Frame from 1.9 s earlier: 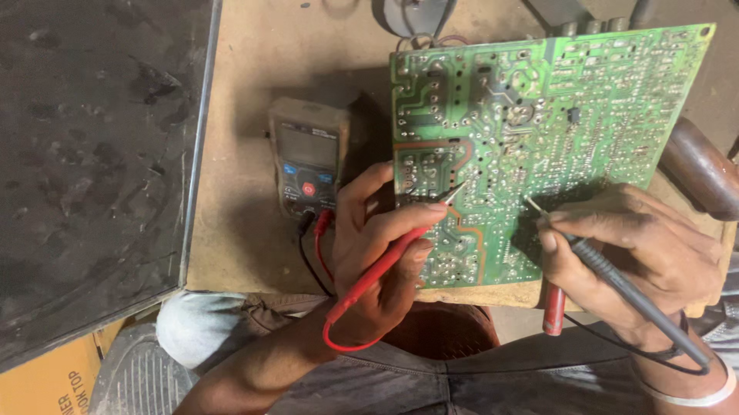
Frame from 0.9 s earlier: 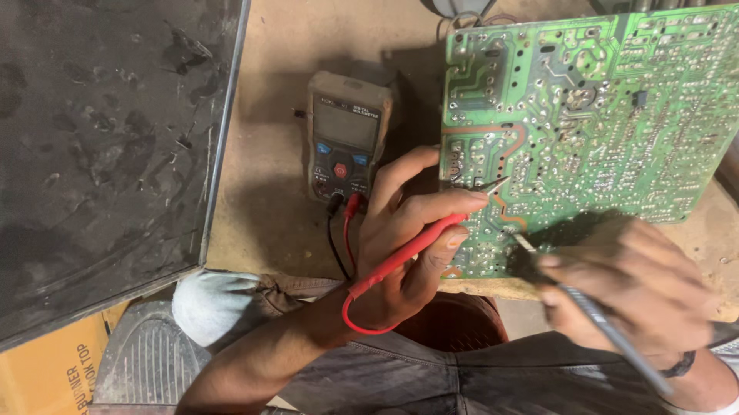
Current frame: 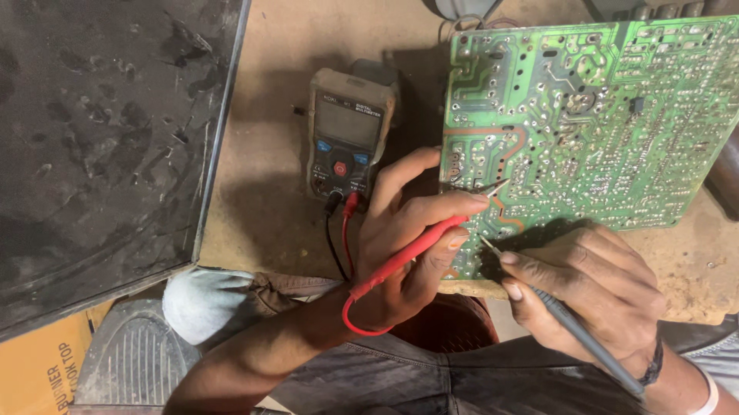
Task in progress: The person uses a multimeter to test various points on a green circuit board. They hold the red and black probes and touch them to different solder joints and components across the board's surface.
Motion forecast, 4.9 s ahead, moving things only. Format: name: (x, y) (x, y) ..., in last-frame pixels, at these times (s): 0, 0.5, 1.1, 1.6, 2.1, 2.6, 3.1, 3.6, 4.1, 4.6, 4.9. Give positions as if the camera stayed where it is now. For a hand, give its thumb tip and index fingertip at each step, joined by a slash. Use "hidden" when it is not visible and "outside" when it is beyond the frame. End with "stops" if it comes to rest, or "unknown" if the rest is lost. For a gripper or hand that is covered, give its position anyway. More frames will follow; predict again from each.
black multimeter probe: (566, 319) (559, 311) (558, 316) (657, 319) (613, 286) (655, 307) (624, 289) (631, 280) (626, 281) (625, 279) (635, 284)
left hand: (459, 228)/(471, 203) (458, 226)/(469, 201) (454, 225)/(469, 199) (461, 227)/(476, 194) (464, 227)/(480, 196) (465, 226)/(481, 196) (466, 234)/(482, 201) (467, 236)/(483, 203) (469, 234)/(486, 201) (464, 228)/(483, 199) (472, 226)/(490, 197)
right hand: (507, 266)/(511, 254) (503, 261)/(510, 245) (502, 266)/(511, 252) (601, 270)/(613, 256) (560, 247)/(596, 226) (599, 265)/(653, 259) (582, 257)/(609, 239) (586, 242)/(609, 229) (583, 244)/(604, 231) (580, 242)/(598, 229) (583, 241)/(606, 225)

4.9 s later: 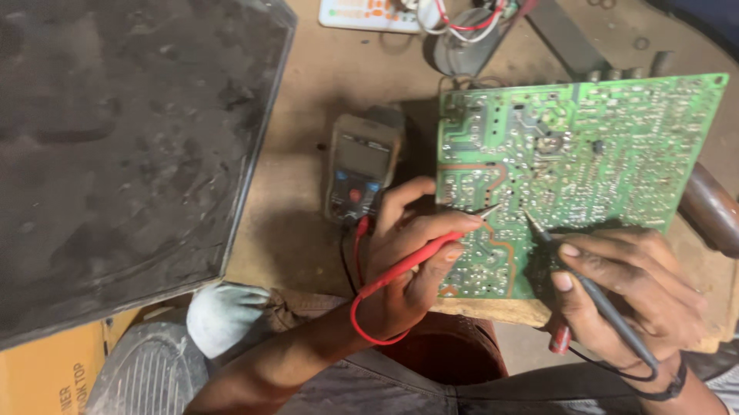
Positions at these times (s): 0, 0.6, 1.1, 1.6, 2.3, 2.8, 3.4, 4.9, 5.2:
red multimeter probe: (416, 259) (418, 261) (471, 279) (499, 255) (513, 228) (519, 225) (516, 236) (454, 193) (478, 221)
black multimeter probe: (597, 296) (592, 300) (650, 256) (646, 258) (632, 239) (634, 239) (635, 248) (638, 281) (653, 287)
left hand: (457, 244)/(471, 220) (455, 251)/(466, 227) (517, 242)/(542, 211) (536, 206)/(561, 175) (541, 196)/(549, 173) (544, 198)/(555, 171) (539, 198)/(550, 179) (485, 186)/(457, 159) (514, 201)/(498, 169)
right hand: (553, 260)/(570, 246) (556, 269)/(570, 254) (608, 217)/(628, 206) (608, 213)/(628, 199) (590, 203)/(617, 180) (583, 202)/(613, 171) (591, 219)/(629, 171) (611, 262)/(661, 223) (615, 263)/(679, 232)

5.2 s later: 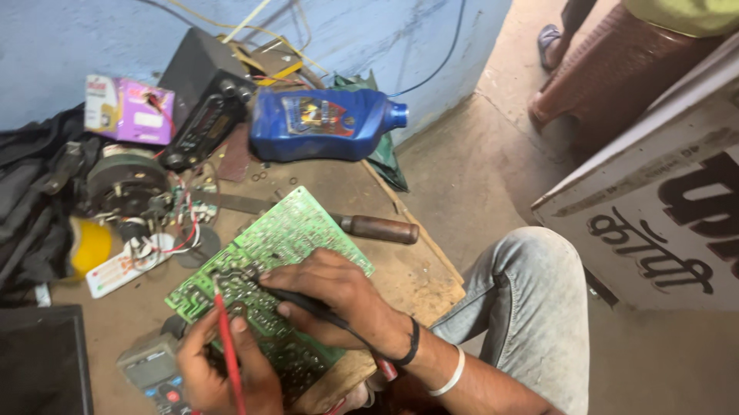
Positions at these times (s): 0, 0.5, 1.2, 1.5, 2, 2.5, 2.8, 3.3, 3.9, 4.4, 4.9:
red multimeter probe: (229, 349) (233, 351) (211, 367) (210, 367) (209, 359) (206, 347) (194, 354) stops
black multimeter probe: (306, 304) (296, 303) (295, 294) (301, 292) (318, 286) (312, 281) (308, 286) (309, 288) (308, 288) (308, 297) (312, 296)
left hand: (239, 319)/(215, 313) (243, 322)/(216, 316) (219, 337)/(188, 335) (219, 338)/(190, 333) (220, 333)/(193, 321) (218, 332)/(189, 315) (202, 336)/(188, 315) (200, 340)/(193, 316) stops
right hand: (283, 310)/(267, 281) (275, 306)/(267, 276) (279, 295)/(283, 282) (281, 292)/(294, 280) (299, 283)/(319, 275) (289, 279)/(305, 270) (288, 285)/(299, 277) (290, 287)/(298, 279) (288, 288)/(297, 281) (280, 292)/(287, 280) (285, 290)/(286, 279)

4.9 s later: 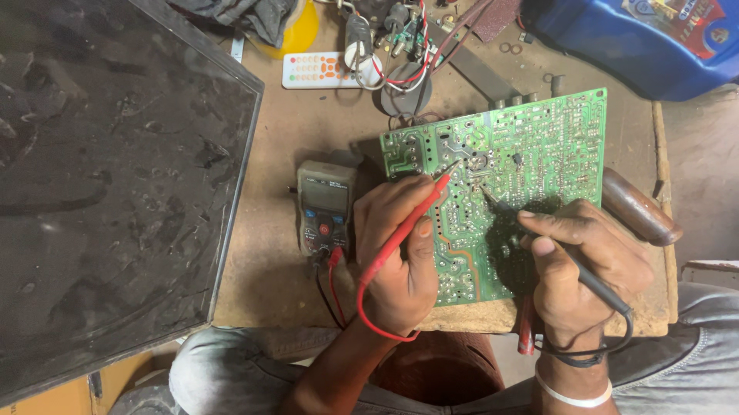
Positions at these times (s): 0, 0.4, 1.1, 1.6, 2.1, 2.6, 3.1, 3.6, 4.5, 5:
black multimeter probe: (566, 261) (564, 260) (565, 261) (555, 260) (563, 265) (566, 270) (560, 271) (562, 263) (562, 271) (574, 274)
left hand: (432, 219)/(426, 185) (420, 220)/(424, 198) stops
right hand: (539, 231)/(532, 214) (538, 231)/(531, 215) (540, 233)/(533, 215) (528, 231)/(521, 216) (534, 243)/(525, 223) (544, 240)/(526, 225) (537, 240)/(524, 226) (544, 241)/(529, 225) (538, 242)/(528, 230) (544, 250)/(532, 233)

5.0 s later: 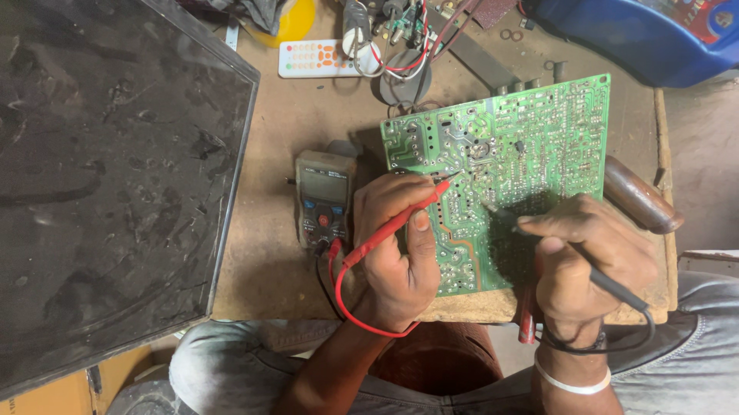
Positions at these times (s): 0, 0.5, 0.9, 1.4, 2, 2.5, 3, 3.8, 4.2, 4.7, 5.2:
red multimeter probe: (396, 224) (399, 223) (400, 223) (401, 224) (405, 223) (427, 224) (437, 227) stops
black multimeter probe: (580, 264) (554, 260) (602, 237) (600, 253) (665, 230) (619, 223) (601, 224) (596, 224) stops
left hand: (428, 207)/(426, 186) (429, 208)/(429, 185) (431, 210)/(429, 185) (434, 212)/(431, 187) (434, 211)/(434, 185) (464, 207)/(457, 178) (474, 212)/(471, 177) (470, 215)/(466, 186) stops
right hand: (549, 240)/(537, 222) (521, 230)/(519, 222) (584, 194)/(583, 177) (564, 204)/(576, 194) (637, 204)/(641, 183) (577, 207)/(593, 186) (564, 200)/(568, 188) (558, 206)/(569, 182) stops

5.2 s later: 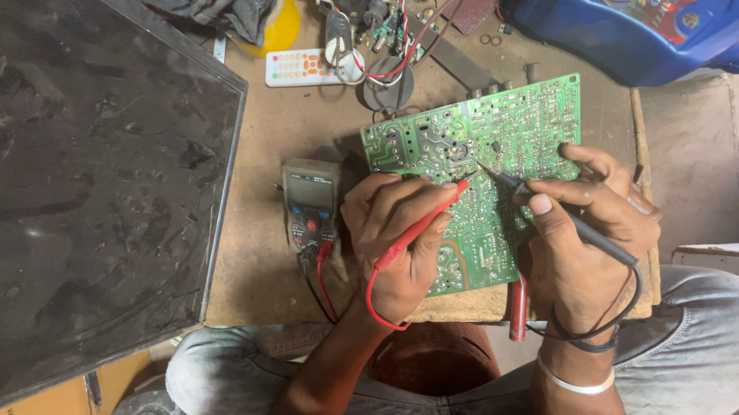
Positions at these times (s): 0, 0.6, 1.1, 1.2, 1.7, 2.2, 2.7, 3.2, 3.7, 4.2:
red multimeter probe: (418, 228) (418, 227) (411, 227) (413, 228) (415, 226) (414, 224) (413, 223) (409, 229) (435, 240) (443, 240)
black multimeter probe: (568, 219) (570, 222) (595, 227) (591, 226) (542, 184) (577, 194) (549, 194) (556, 188) (556, 219) (541, 217)
small black electronic component: (497, 146) (497, 146) (497, 146) (497, 146) (497, 146) hidden hidden hidden (486, 212) hidden
left hand: (451, 210)/(449, 186) (448, 212)/(446, 189) (444, 210)/(441, 183) (444, 210)/(441, 183) (445, 209)/(442, 182) (444, 208)/(442, 183) (443, 207)/(441, 179) (439, 210)/(435, 183) (463, 229)/(450, 204) (470, 235)/(453, 201)
right hand: (529, 202)/(540, 178) (531, 201)/(544, 180) (565, 193)/(565, 189) (560, 194)/(564, 188) (496, 188)/(506, 164) (510, 186)/(538, 181) (495, 180)/(512, 179) (509, 177)/(528, 188) (504, 225)/(541, 238) (490, 219)/(521, 228)

